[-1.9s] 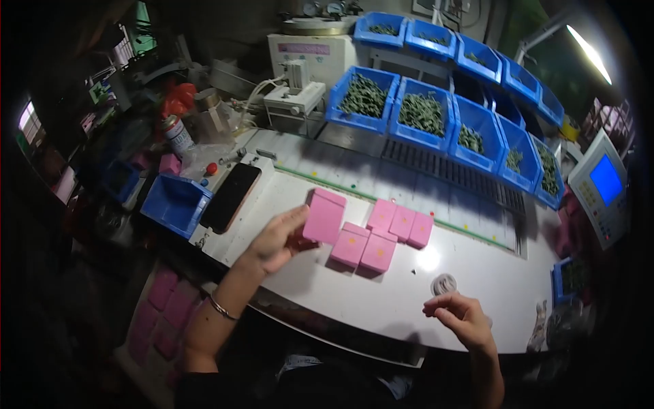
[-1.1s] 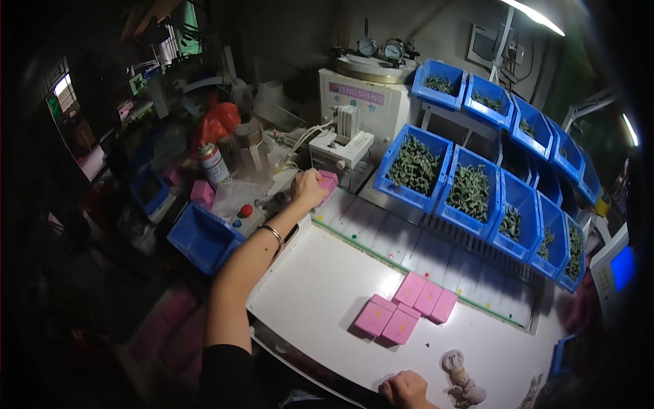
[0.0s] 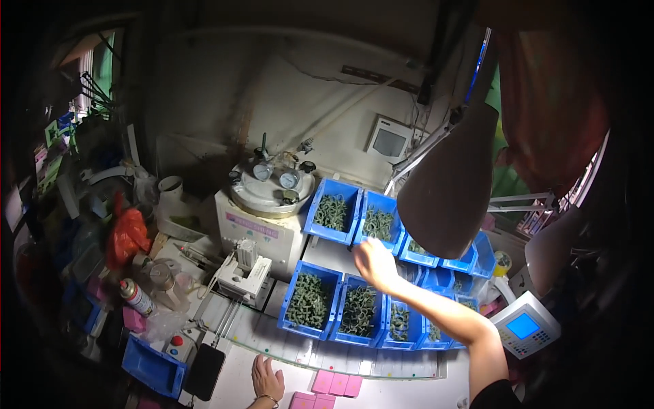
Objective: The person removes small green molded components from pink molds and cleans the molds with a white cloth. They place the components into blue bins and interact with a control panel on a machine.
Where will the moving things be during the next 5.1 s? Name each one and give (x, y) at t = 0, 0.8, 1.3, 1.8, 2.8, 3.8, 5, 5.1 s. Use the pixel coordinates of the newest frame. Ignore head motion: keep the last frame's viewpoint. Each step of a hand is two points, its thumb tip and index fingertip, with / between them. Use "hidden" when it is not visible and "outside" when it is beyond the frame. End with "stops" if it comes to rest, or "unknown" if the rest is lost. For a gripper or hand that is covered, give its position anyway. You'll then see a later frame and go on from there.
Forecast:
left hand: (282, 373)/(271, 360) (285, 373)/(274, 356) (280, 381)/(270, 364) (279, 383)/(271, 367) (280, 391)/(281, 385) outside outside outside
right hand: (357, 256)/(359, 251) (404, 162)/(404, 158) (399, 155)/(399, 153) (408, 147)/(405, 142) (360, 373)/(357, 365) outside outside outside

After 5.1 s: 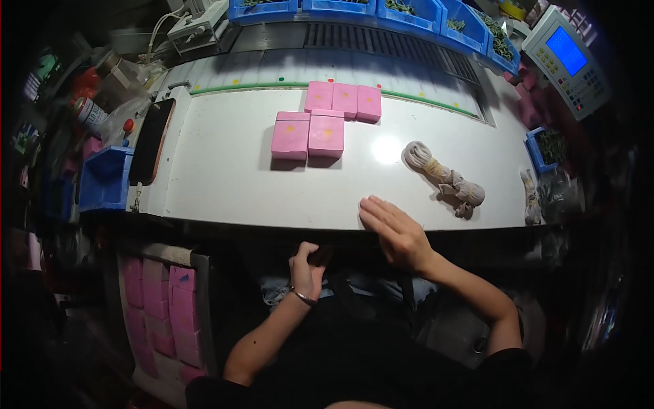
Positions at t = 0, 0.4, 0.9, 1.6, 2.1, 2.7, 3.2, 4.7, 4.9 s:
pink rubber mold: (326, 135) (326, 135) (353, 158) (362, 169) (356, 179) (374, 175) (379, 173) (365, 196) (365, 199)
black rubber band: (327, 116) (327, 116) (353, 141) (363, 156) (389, 151) (381, 134) stops
green molded ring: hidden hidden hidden hidden hidden hidden (376, 163) (374, 177) (376, 182)
white workbench drawer: (305, 238) (299, 255) stops
left hand: (312, 246)/(319, 243) (326, 282)/(337, 278) (361, 177)/(333, 132) (384, 189)/(355, 149) (368, 178)/(345, 157) (389, 179)/(386, 177) (355, 159)/(393, 172) (353, 155)/(376, 162) (360, 162)/(382, 171)
right hand: (381, 227)/(367, 210) (369, 190)/(361, 163) (360, 188)/(369, 117) (392, 160)/(393, 144) (400, 176)/(396, 162) (376, 205)/(389, 139) (378, 200)/(400, 156) (363, 201)/(372, 164) (367, 203)/(375, 171)

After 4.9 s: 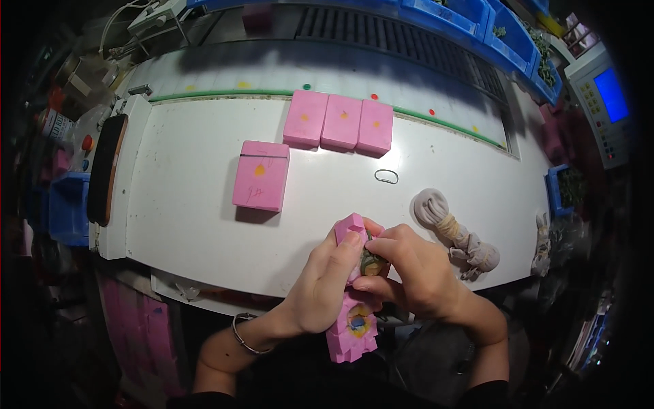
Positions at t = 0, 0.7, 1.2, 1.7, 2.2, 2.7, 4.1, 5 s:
pink rubber mold: (353, 281) (357, 287) (360, 288) (335, 320) (347, 308) (333, 326) (339, 327) (349, 309)
green molded ring: (371, 260) (375, 272) (381, 274) (396, 257) (372, 256) (368, 274) (376, 314) (383, 255)
left hand: (351, 234)/(381, 239) (367, 242)/(380, 242) (373, 244)/(382, 243) (372, 275)/(383, 254) (369, 267)/(373, 268) (348, 272)/(355, 277) (370, 328)/(389, 302) (371, 267)/(377, 257)
right hand: (355, 285)/(371, 245) (369, 276)/(377, 247) (373, 274)/(382, 249) (379, 273)/(402, 235) (385, 277)/(380, 252) (390, 276)/(396, 257) (391, 328)/(388, 342) (395, 267)/(393, 243)

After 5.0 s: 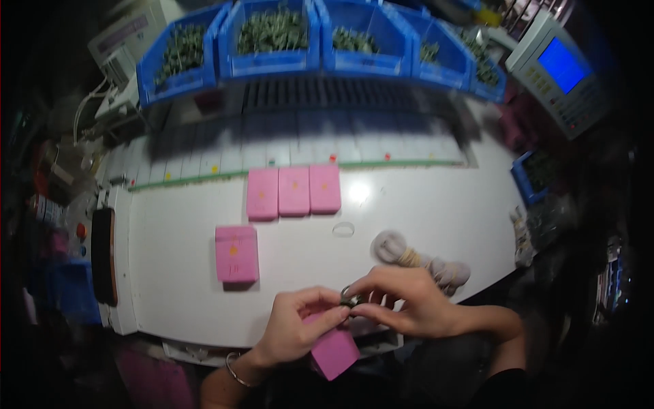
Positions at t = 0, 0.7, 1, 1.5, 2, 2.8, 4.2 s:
pink rubber mold: (332, 348) (312, 305) (332, 300) (335, 292) (359, 339) (339, 313) (351, 291)
bundled white cloth: (420, 262) (420, 262) (420, 262) (420, 262) (420, 262) (383, 290) (431, 291)
left hand: (342, 311)/(348, 300) (288, 264)/(299, 260) (282, 247)/(341, 251) (306, 258)/(356, 266) (344, 327)/(362, 257) (326, 273)/(343, 255) (376, 319)/(326, 260)
right hand: (360, 308)/(354, 289) (412, 12)/(403, 8) (358, 311)/(339, 275) (357, 344)/(342, 325) (373, 269)/(346, 280) (404, 309)/(368, 273) (378, 297)/(370, 274)

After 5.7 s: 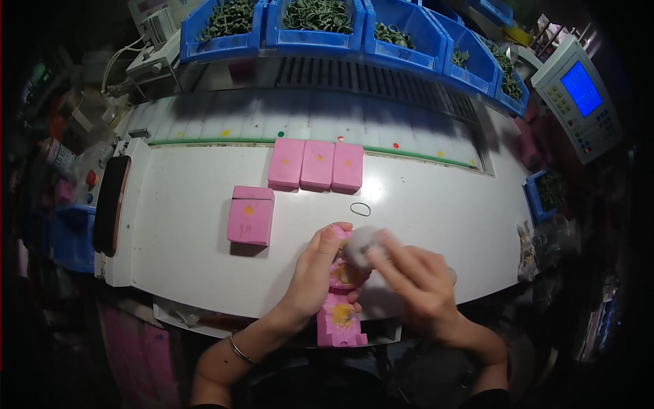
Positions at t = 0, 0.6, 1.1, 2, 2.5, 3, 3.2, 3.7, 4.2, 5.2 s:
pink rubber mold: (340, 291) (343, 288) (343, 277) (364, 276) (344, 274) (355, 287) (363, 297) (342, 273) (344, 284) (162, 94)
black rubber band: (361, 210) (361, 210) (361, 210) (361, 210) (374, 192) (380, 256) (390, 270) (405, 259) (365, 280) hidden
bundled white cloth: (393, 261) (390, 254) (391, 267) (418, 269) stops
left hand: (329, 228)/(353, 231) (330, 223)/(357, 235) (324, 221)/(347, 221) (376, 302)/(368, 243) (354, 286)/(350, 253) (362, 317)/(366, 254) (365, 328)/(374, 273) (353, 308)/(339, 238) (352, 313)/(345, 267) (170, 100)/(158, 97)
right hand: (401, 283)/(382, 246) (379, 278)/(362, 247) (380, 290)/(356, 267) (371, 297)/(379, 255) (367, 197)/(377, 193) (385, 253)/(380, 250) (404, 256)/(386, 241) (390, 279)/(387, 241) (366, 297)/(358, 264) (310, 249)/(300, 243)

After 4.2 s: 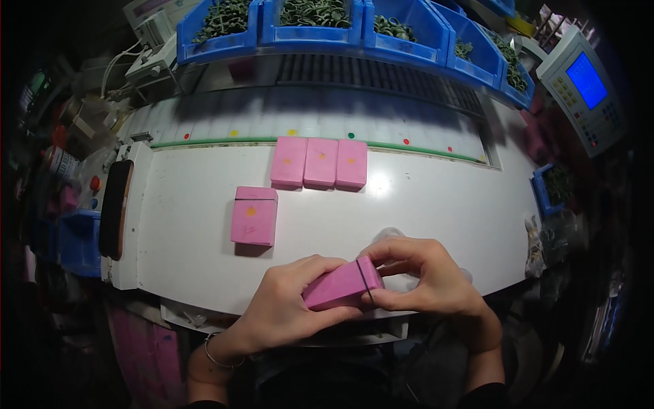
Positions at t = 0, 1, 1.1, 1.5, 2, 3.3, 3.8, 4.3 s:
pink rubber mold: (342, 284) (160, 97) (160, 98) (157, 104) (145, 101) hidden hidden hidden
pink rubber mold: (253, 217) (253, 217) (253, 217) (253, 217) (256, 215) (298, 279) (319, 279) (320, 276)
black rubber band: (255, 199) (255, 199) (255, 199) (255, 199) (259, 197) (345, 233) (338, 227) (338, 227)
left hand: (353, 312)/(346, 266) (169, 103)/(157, 100) (167, 102)/(155, 100) (165, 112)/(154, 105) (219, 148)/(206, 129) (314, 279)/(309, 259) (315, 274)/(329, 259) (296, 253)/(349, 253)
right hand: (366, 296)/(358, 262) (312, 247)/(301, 241) (313, 248)/(303, 243) (306, 258)/(296, 255) (272, 244)/(270, 178) (356, 243)/(353, 232) (331, 309)/(317, 242) (330, 307)/(349, 277)

